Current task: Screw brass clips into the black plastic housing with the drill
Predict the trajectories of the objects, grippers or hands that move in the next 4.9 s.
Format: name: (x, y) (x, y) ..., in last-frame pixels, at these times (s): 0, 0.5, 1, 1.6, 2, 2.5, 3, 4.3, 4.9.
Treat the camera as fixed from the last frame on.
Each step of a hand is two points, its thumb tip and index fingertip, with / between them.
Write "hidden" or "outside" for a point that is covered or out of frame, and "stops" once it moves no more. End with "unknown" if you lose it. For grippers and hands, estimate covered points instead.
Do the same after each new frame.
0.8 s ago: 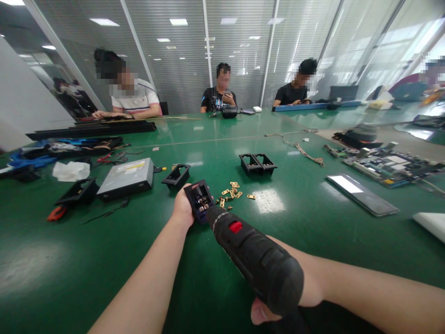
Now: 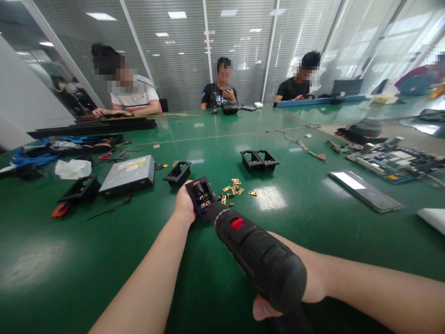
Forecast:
right hand: outside/(237, 286) outside/(235, 282) outside/(245, 298) outside/(242, 292) outside/(238, 286) outside/(242, 291) outside/(235, 282) outside/(238, 287) outside/(244, 297)

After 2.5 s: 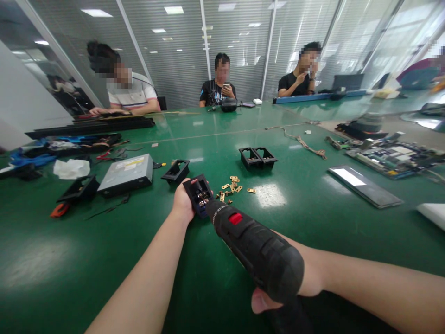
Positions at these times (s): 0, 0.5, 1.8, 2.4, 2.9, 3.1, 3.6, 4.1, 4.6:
black cordless drill: (256, 251) (257, 251) (257, 251) (256, 254) (249, 272) (250, 271) (255, 266) (262, 252) (262, 252)
right hand: outside/(239, 288) outside/(232, 279) outside/(235, 283) outside/(241, 293) outside/(256, 308) outside/(259, 310) outside/(253, 307) outside/(251, 302) outside/(249, 302)

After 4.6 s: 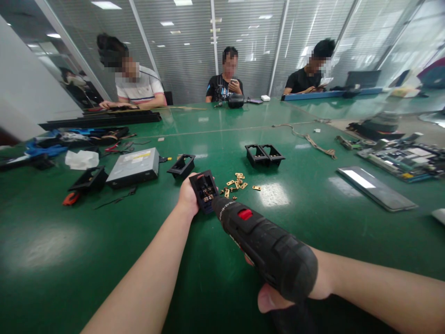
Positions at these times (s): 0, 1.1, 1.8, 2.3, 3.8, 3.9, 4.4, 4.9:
black cordless drill: (267, 248) (265, 249) (265, 249) (266, 248) (263, 234) (264, 234) (257, 241) (258, 240)
right hand: outside/(253, 295) (261, 331)/(247, 292) (262, 333)/(251, 296) (258, 323)/(247, 292) (251, 295)/(235, 244) (251, 292)/(236, 246) (253, 315)/(234, 261) (251, 310)/(239, 269)

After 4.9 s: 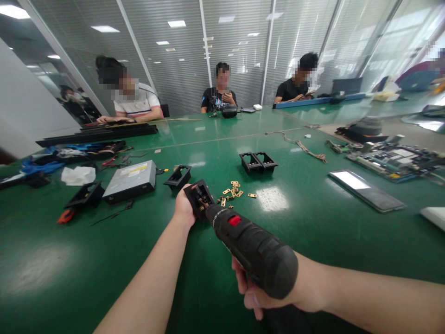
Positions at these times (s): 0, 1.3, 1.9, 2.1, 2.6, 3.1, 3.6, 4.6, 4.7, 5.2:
right hand: (247, 324)/(236, 281) outside/(252, 302) (255, 333)/(239, 285) (255, 331)/(245, 291) (256, 331)/(250, 295) (255, 327)/(248, 293) (255, 332)/(249, 296) (252, 330)/(248, 290) stops

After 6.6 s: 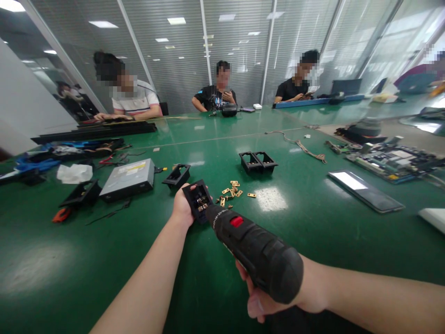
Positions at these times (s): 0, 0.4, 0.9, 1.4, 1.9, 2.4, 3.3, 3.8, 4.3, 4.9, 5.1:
right hand: outside/(246, 300) outside/(248, 298) outside/(244, 291) (255, 333)/(247, 293) outside/(240, 288) outside/(225, 272) outside/(231, 282) (256, 333)/(246, 295) outside/(247, 294) stops

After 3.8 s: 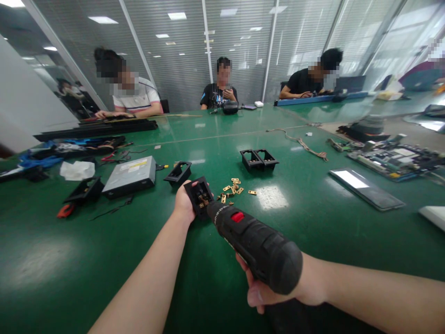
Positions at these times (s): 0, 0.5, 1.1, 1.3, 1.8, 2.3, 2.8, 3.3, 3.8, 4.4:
black cordless drill: (257, 247) (256, 247) (256, 247) (256, 247) (254, 245) (251, 243) (248, 245) (254, 244) (252, 251) (250, 248)
right hand: (255, 324)/(246, 288) (257, 328)/(248, 287) (257, 330)/(246, 287) (259, 330)/(247, 288) (255, 319)/(247, 284) (251, 318)/(247, 279) (253, 325)/(246, 283) (257, 332)/(243, 276) outside/(238, 279) (251, 327)/(243, 285)

